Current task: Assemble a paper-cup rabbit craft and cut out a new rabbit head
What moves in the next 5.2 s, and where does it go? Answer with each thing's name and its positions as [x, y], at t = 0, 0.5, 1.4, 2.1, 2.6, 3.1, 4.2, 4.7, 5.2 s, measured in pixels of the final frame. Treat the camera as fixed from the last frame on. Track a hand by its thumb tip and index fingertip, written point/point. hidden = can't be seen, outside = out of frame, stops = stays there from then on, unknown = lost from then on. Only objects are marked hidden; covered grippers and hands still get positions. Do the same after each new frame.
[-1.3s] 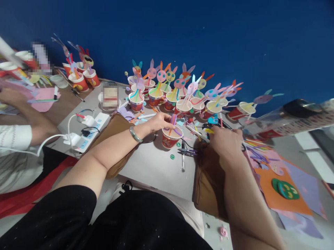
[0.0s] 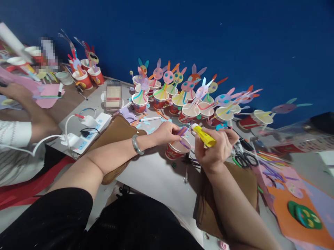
red paper cup with purple strips: [176, 149] [175, 149] [178, 152] [177, 150] [176, 150] [177, 149] [151, 111] [157, 116] [164, 123]
yellow glue tube: [204, 136] [189, 135] [200, 134] [191, 138] [188, 138] [193, 134] [193, 138] [188, 132] [188, 132]
left hand: [183, 139]/[179, 139] [180, 138]/[180, 139] [183, 141]/[182, 140] [184, 139]/[178, 138] [183, 139]/[179, 138] [183, 139]/[181, 138] [156, 83]/[160, 91] unknown
right hand: [194, 135]/[196, 128] [187, 135]/[185, 130] [191, 134]/[193, 128] [185, 138]/[187, 134] [183, 138]/[184, 131] [187, 135]/[188, 129] [196, 136]/[193, 138] [154, 132]/[154, 127] [173, 128]/[179, 129]

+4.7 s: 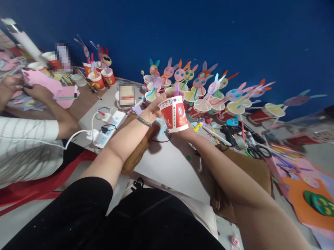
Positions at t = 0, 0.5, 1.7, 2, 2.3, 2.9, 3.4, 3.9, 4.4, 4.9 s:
red paper cup with purple strips: [173, 112] [180, 117] [193, 137] [193, 138] [193, 142] stops
light blue paper rabbit head: [162, 126] hidden [207, 116] [216, 112] [210, 113] [205, 115] [205, 115] [203, 114] [200, 113] [203, 112]
right hand: [166, 128]/[166, 124] [187, 123]/[193, 124] [205, 122]/[207, 116] [210, 116]/[213, 115] [208, 118]/[213, 116] [202, 119]/[209, 119] [201, 120]/[204, 113] [201, 119]/[215, 113] [199, 117]/[202, 117] [196, 119]/[208, 107]

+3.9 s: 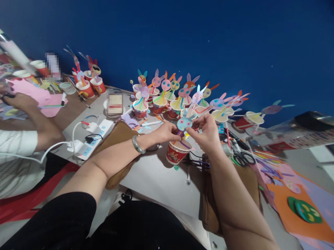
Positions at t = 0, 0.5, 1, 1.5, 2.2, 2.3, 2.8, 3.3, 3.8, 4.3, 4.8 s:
red paper cup with purple strips: [178, 151] [178, 151] [178, 151] [178, 150] [177, 149] [177, 149] [176, 148] [176, 147] [174, 134] [172, 133] [171, 133]
light blue paper rabbit head: [184, 124] [182, 123] [185, 122] [184, 121] [183, 122] [183, 122] [184, 123] [184, 122] [177, 113] [173, 112] [172, 111]
left hand: [183, 140]/[176, 138] [180, 139]/[176, 138] [182, 138]/[176, 137] [181, 137]/[175, 136] [180, 138]/[178, 137] [181, 139]/[177, 137] [179, 138]/[176, 137] [179, 138]/[176, 137] [176, 126]/[170, 126] [177, 128]/[175, 124] [172, 122]/[170, 121]
right hand: [184, 128]/[197, 122] [183, 126]/[185, 126] [179, 128]/[191, 116] [179, 127]/[192, 114] [177, 127]/[180, 124] [177, 127]/[179, 124] [179, 127]/[181, 126] [178, 127]/[180, 127] [178, 141]/[176, 121] [171, 138]/[172, 128] [170, 138]/[172, 129]

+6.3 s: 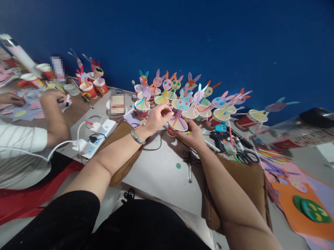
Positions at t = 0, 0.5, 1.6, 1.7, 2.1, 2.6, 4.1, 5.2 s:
red paper cup with purple strips: [177, 126] [176, 132] [175, 131] [174, 132] [175, 132] [173, 129] [175, 129] [169, 127]
light blue paper rabbit head: [182, 103] [175, 107] [173, 111] [173, 111] [174, 112] [169, 108] stops
left hand: [173, 111]/[171, 113] [177, 128]/[176, 130] [174, 128]/[173, 129] [173, 128]/[172, 129] [176, 129]/[173, 132] [177, 127]/[174, 129] [179, 129]/[176, 128] [172, 112]/[167, 113]
right hand: [174, 131]/[178, 122] [170, 134]/[174, 126] [167, 132]/[171, 129] [167, 132]/[171, 129] [168, 132]/[171, 130] [176, 130]/[175, 127] [178, 130]/[179, 130] [178, 129]/[178, 128]

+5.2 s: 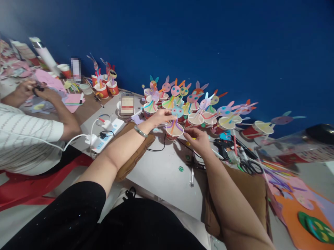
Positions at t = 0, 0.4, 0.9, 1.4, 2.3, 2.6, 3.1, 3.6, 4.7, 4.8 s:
yellow glue tube: hidden [192, 141] [192, 141] [192, 141] [192, 141] [192, 141] [201, 140] [213, 140] [212, 155] [213, 155]
dark purple marker pen: [198, 166] [198, 166] [198, 166] [198, 166] [207, 172] [220, 179] hidden hidden hidden hidden
left hand: [179, 116]/[174, 117] [181, 121]/[174, 123] [182, 120]/[174, 122] [172, 99]/[171, 102] [185, 156]/[187, 154] [184, 155]/[188, 155] [193, 161]/[192, 157] [203, 154]/[196, 148] [198, 158]/[200, 160] [197, 157]/[198, 160]
right hand: [183, 133]/[183, 133] [182, 133]/[183, 135] [189, 134]/[191, 131] [234, 172]/[233, 163] [214, 176]/[211, 172] [226, 184]/[222, 180] [198, 147]/[193, 141] [207, 141]/[207, 138] [206, 156]/[207, 151] [206, 155]/[207, 151]

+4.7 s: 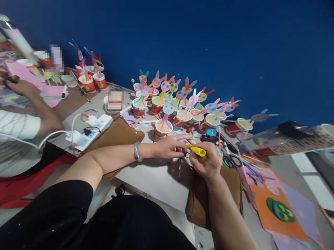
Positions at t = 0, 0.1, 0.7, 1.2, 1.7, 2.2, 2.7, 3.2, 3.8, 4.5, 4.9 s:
yellow glue tube: [197, 150] [197, 150] [209, 146] [202, 147] [212, 144] [204, 142] [205, 143] [204, 145] [205, 144] [199, 141] [198, 141]
left hand: [184, 153]/[185, 155] [183, 152]/[184, 154] [184, 149]/[183, 149] [185, 147]/[183, 148] [188, 152]/[185, 150] [189, 140]/[184, 142] [189, 138]/[184, 143] [191, 140]/[182, 145] [190, 144]/[183, 144] [183, 147]/[185, 150] [184, 152]/[185, 152]
right hand: [192, 150]/[192, 146] [191, 150]/[193, 146] [200, 144]/[206, 141] [194, 146]/[198, 143] [205, 142]/[209, 140] [188, 145]/[202, 138] [190, 145]/[204, 140] [187, 148]/[200, 143] [191, 144]/[204, 139] [191, 143]/[197, 138] [191, 143]/[196, 138]

